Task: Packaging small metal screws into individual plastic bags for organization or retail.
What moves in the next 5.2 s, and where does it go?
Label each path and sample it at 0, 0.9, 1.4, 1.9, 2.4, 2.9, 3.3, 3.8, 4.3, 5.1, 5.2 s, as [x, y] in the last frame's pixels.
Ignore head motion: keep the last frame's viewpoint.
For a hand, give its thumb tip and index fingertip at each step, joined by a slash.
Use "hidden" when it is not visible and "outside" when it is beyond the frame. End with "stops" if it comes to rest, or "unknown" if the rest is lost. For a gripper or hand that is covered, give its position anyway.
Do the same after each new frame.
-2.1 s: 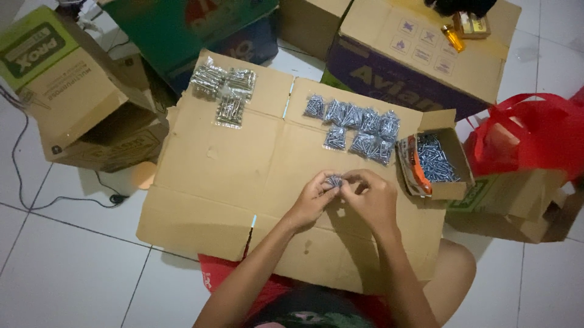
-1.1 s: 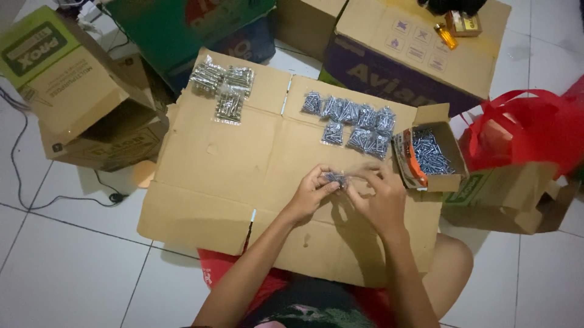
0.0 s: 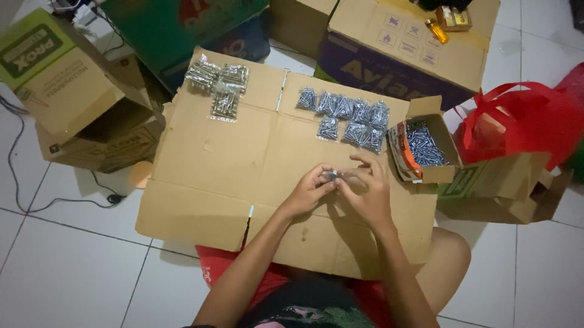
pinch of silver screws: hidden hidden hidden hidden hidden hidden hidden hidden hidden [419, 144] [401, 149]
left hand: [338, 185]/[338, 172] [335, 185]/[338, 169] [334, 178]/[329, 168] [335, 178]/[333, 165] [333, 180]/[328, 171] [334, 182]/[332, 169] [335, 183]/[334, 163] [335, 186]/[333, 169] [340, 193]/[336, 167] [341, 192]/[337, 161] [339, 187]/[338, 160]
right hand: [338, 180]/[340, 174] [340, 178]/[340, 174] [339, 177]/[339, 177] [340, 176]/[338, 172] [338, 178]/[336, 175] [335, 181]/[333, 174] [344, 163]/[345, 168] [361, 160]/[357, 161] [416, 159]/[419, 151] [420, 150]/[421, 144] [400, 157]/[400, 149]

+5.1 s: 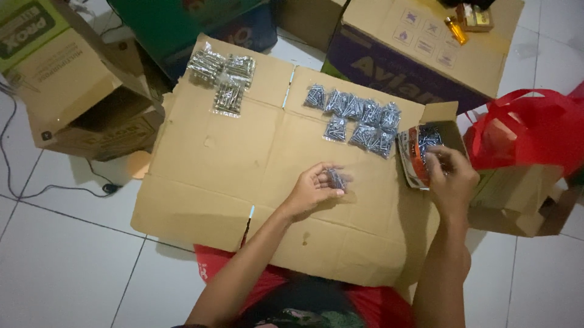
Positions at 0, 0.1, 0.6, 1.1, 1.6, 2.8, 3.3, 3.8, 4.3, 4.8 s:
small clear plastic bag of screws: [338, 179] [338, 180] [340, 183] [339, 182] [339, 181] [336, 181] [334, 181] [336, 182] [335, 176] [367, 158]
pinch of silver screws: [428, 151] [409, 156] [387, 160] hidden hidden hidden hidden hidden hidden hidden
left hand: [344, 198]/[341, 165] [342, 193]/[342, 163] [338, 191]/[342, 165] [337, 191]/[341, 167] [336, 191]/[341, 166] [333, 182]/[340, 163] [333, 187]/[338, 164] [334, 186]/[337, 164] [336, 186]/[336, 162] [371, 173]/[369, 144]
right hand: [428, 157]/[430, 151] [408, 164]/[408, 156] [386, 165]/[384, 160] [362, 196]/[351, 181] [356, 190]/[346, 181] [355, 182]/[341, 182] [386, 174]/[384, 172] [420, 158]/[420, 152] [421, 165]/[423, 161] [425, 163]/[425, 161]

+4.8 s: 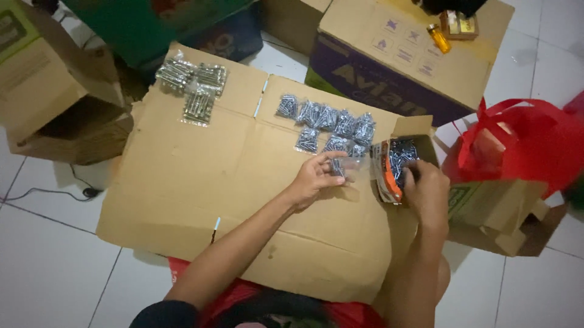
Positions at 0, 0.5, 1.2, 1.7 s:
small clear plastic bag of screws: [340, 168] [337, 167] [328, 164] [330, 168]
right hand: [406, 172]/[405, 170] [390, 174]/[388, 171] [339, 180]/[331, 167] [345, 182]/[340, 167]

